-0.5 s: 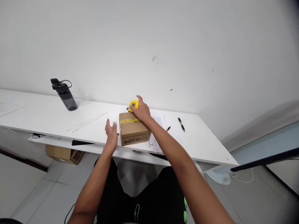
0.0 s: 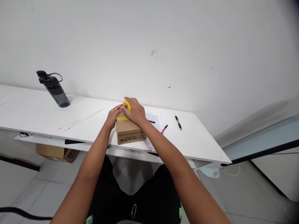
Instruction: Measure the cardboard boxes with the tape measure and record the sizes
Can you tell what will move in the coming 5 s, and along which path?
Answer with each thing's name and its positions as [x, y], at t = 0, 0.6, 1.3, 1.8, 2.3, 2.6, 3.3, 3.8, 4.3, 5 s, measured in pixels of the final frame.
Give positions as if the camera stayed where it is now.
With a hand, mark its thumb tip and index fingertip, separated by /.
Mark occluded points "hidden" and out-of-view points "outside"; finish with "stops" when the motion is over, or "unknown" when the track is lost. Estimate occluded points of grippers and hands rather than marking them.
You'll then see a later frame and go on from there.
small cardboard box with yellow tape: [130, 129] [130, 129] [129, 124] [130, 128] [116, 125] [104, 132] [105, 136] [118, 127] [119, 130] [111, 124]
yellow tape measure: [127, 106] [127, 104] [134, 129] [125, 104] [126, 102] [96, 110] [93, 117] [138, 115] [107, 110] [136, 149]
left hand: [122, 110]/[123, 105] [122, 108]/[122, 106] [122, 109]/[123, 106] [121, 109]/[121, 106] [103, 114]/[102, 110] [83, 119]/[86, 117] [89, 126]/[84, 116] [107, 120]/[104, 110] [109, 120]/[103, 109] [93, 124]/[96, 120]
right hand: [124, 107]/[124, 98] [123, 109]/[124, 97] [126, 135]/[128, 121] [120, 110]/[124, 99] [126, 101]/[130, 93] [94, 112]/[100, 99] [91, 123]/[89, 112] [136, 121]/[136, 110] [107, 116]/[105, 104] [136, 151]/[140, 138]

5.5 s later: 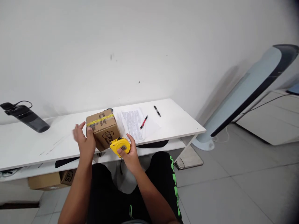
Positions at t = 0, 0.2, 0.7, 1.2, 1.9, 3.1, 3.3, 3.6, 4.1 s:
yellow tape measure: [121, 147] [131, 146] [138, 128] [130, 122] [140, 130] stops
red pen: [143, 123] [143, 123] [145, 121] [144, 116] stops
right hand: [119, 150]/[127, 135] [136, 148]/[134, 137] [146, 121]/[145, 118] [140, 110]/[138, 115] [138, 115]/[140, 121] stops

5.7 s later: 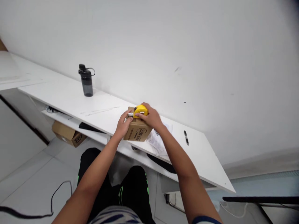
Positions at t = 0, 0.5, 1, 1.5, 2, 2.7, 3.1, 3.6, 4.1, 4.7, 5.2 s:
small cardboard box with yellow tape: [138, 127] [139, 124] [139, 128] [141, 131] [141, 127] [139, 128] [128, 128] [126, 134] [133, 136] [141, 136] [140, 135]
yellow tape measure: [141, 111] [158, 112] [138, 108] [141, 106] [158, 128] [143, 107] [135, 111] [118, 115] [142, 121] [158, 131] [162, 134]
left hand: [132, 117]/[132, 110] [132, 118]/[134, 113] [132, 116]/[131, 106] [134, 113]/[131, 106] [135, 115]/[136, 110] [133, 114]/[134, 109] [114, 121]/[111, 117] [116, 127]/[110, 116] [123, 124]/[125, 118] [129, 125]/[133, 119] [128, 124]/[133, 118]
right hand: [138, 113]/[141, 105] [154, 117]/[157, 107] [134, 110]/[139, 102] [137, 106]/[140, 100] [155, 128]/[158, 121] [142, 109]/[147, 100] [139, 110]/[140, 103] [117, 120]/[116, 108] [141, 126]/[142, 114] [157, 136]/[156, 124] [161, 138]/[161, 125]

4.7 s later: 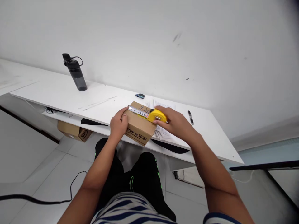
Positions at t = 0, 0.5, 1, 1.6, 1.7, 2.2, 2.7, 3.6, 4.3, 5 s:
small cardboard box with yellow tape: [140, 124] [140, 123] [134, 122] [136, 113] [134, 112] [126, 106] stops
yellow tape measure: [157, 116] [161, 119] [138, 104] [155, 121] [153, 118] [153, 118] [156, 120] [155, 119] stops
red pen: [166, 111] [166, 111] [166, 111] [166, 111] [166, 111] [162, 110] [179, 103] [180, 114] stops
left hand: [125, 115]/[129, 107] [124, 114]/[128, 107] [117, 114]/[120, 108] [131, 121]/[131, 113] [132, 121]/[130, 111] [136, 111]/[130, 107] [164, 124]/[165, 116] [159, 123]/[162, 116] stops
right hand: [155, 121]/[153, 109] [159, 123]/[159, 109] [138, 110]/[140, 93] [152, 120]/[156, 117] [151, 118]/[154, 117] [168, 111]/[165, 107] [179, 111]/[182, 106] [171, 111]/[169, 116] stops

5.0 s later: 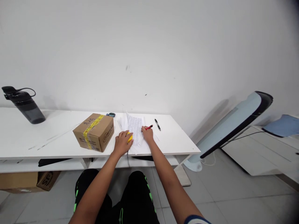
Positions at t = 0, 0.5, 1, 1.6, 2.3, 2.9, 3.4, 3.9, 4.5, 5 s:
small cardboard box with yellow tape: [94, 131] [94, 131] [94, 131] [94, 131] [108, 145] [116, 147] [117, 144] [116, 143] [120, 143] [121, 146]
yellow tape measure: [129, 136] [129, 136] [127, 134] [135, 140] [103, 121] [115, 129] [150, 145] [150, 144] [108, 117] [115, 122]
red pen: [148, 128] [149, 127] [142, 131] [133, 130] stops
left hand: [132, 140]/[133, 134] [132, 140]/[133, 133] [130, 138]/[130, 132] [133, 151]/[129, 129] [94, 138]/[90, 129] [98, 138]/[99, 131] [99, 136]/[100, 130] [99, 136]/[100, 129] [106, 142]/[97, 134] [107, 137]/[106, 129]
right hand: [143, 127]/[142, 132] [144, 127]/[143, 132] [143, 128]/[143, 125] [136, 141]/[132, 139] [96, 128]/[105, 122] [107, 136]/[114, 129] [144, 152]/[152, 146] [143, 152]/[151, 147] [100, 123]/[109, 120] [110, 127]/[112, 119]

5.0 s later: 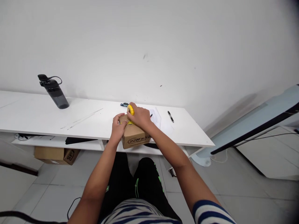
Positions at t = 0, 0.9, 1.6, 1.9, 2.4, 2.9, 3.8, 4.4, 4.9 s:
small cardboard box with yellow tape: [135, 133] [134, 128] [122, 125] [122, 127] [124, 129] [124, 128] [121, 117] stops
yellow tape measure: [130, 110] [147, 132] [127, 108] [116, 110] [127, 112] [147, 118] [135, 130] [151, 143] [153, 129]
left hand: [125, 122]/[124, 115] [126, 121]/[125, 113] [108, 126]/[98, 122] unknown
right hand: [129, 113]/[130, 106] [143, 133]/[146, 122] [127, 110]/[130, 103] [116, 114]/[115, 104] [127, 118]/[125, 108] [146, 124]/[147, 115] [132, 138]/[138, 125] [160, 150]/[154, 144] [156, 116]/[151, 114]

